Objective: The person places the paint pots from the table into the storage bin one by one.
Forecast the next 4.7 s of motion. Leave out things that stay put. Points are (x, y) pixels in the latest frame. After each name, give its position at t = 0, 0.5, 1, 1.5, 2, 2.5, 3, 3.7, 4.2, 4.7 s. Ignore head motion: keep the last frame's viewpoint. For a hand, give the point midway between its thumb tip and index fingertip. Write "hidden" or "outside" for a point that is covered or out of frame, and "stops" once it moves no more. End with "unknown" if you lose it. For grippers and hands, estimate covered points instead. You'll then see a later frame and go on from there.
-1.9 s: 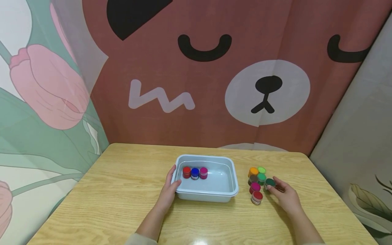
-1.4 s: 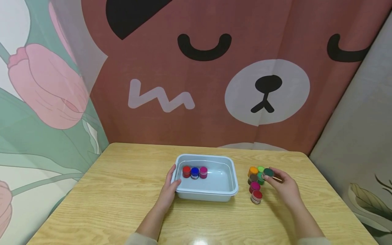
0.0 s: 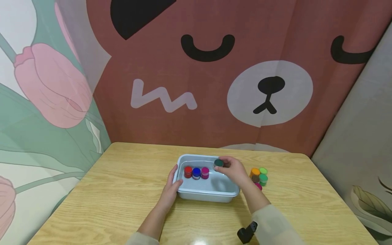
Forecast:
dark green-lidded paint pot: (219, 165) (216, 166) (214, 168) (214, 171) stops
right hand: (219, 164) (215, 166) (213, 168) (214, 171) (214, 173) (213, 172) (215, 167) (229, 160) (245, 167) (256, 181)

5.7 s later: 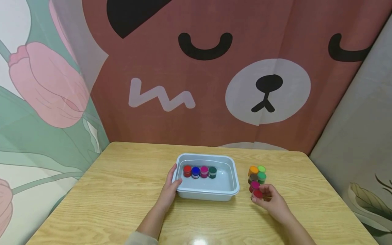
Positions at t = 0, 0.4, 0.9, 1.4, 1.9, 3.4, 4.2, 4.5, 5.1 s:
dark red-lidded paint pot: (257, 195) (257, 196) (258, 194) (256, 190) (249, 178) (207, 168) (195, 171) (192, 173) (188, 178)
right hand: (257, 193) (257, 195) (258, 192) (255, 186) (248, 176) (206, 167) (193, 171) (190, 174) (186, 178)

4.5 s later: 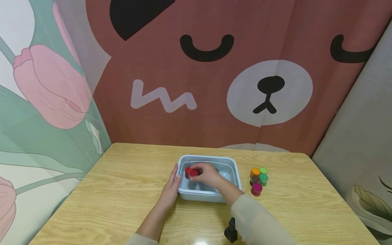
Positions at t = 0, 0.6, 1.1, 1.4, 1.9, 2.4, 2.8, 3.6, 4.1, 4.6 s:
dark red-lidded paint pot: (193, 174) (190, 179) stops
right hand: (191, 175) (187, 179) (186, 182) (186, 182) (186, 179) (189, 175) (193, 170) (213, 162) (234, 163) (251, 168)

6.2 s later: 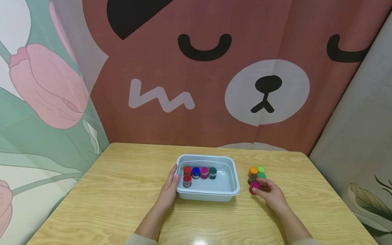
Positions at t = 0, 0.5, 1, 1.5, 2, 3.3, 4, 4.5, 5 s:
magenta-lidded paint pot: (254, 187) (255, 187) (255, 185) (254, 178) (247, 170) (208, 166) (198, 171) (196, 177) (196, 180)
right hand: (256, 184) (255, 185) (255, 183) (254, 175) (248, 167) (208, 163) (198, 171) (196, 177) (195, 180)

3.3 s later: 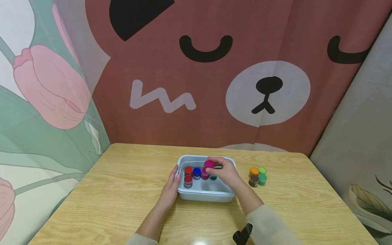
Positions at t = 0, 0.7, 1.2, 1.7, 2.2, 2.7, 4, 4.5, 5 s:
magenta-lidded paint pot: (209, 166) (199, 172) (197, 178) (197, 180) stops
right hand: (209, 164) (199, 171) (197, 178) (196, 181) (196, 181) (197, 177) (212, 164) (230, 162) (249, 163)

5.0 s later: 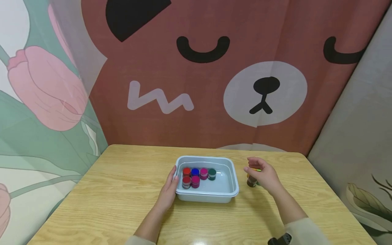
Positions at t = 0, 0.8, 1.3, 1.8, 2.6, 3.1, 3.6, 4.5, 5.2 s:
bright green-lidded paint pot: (260, 179) (260, 179) (261, 178) (261, 178) (264, 179) (264, 177) (259, 173) (241, 166) (222, 165)
right hand: (247, 163) (262, 173) (263, 175) (263, 177) (266, 176) (265, 175) (260, 170) (241, 164) (222, 163)

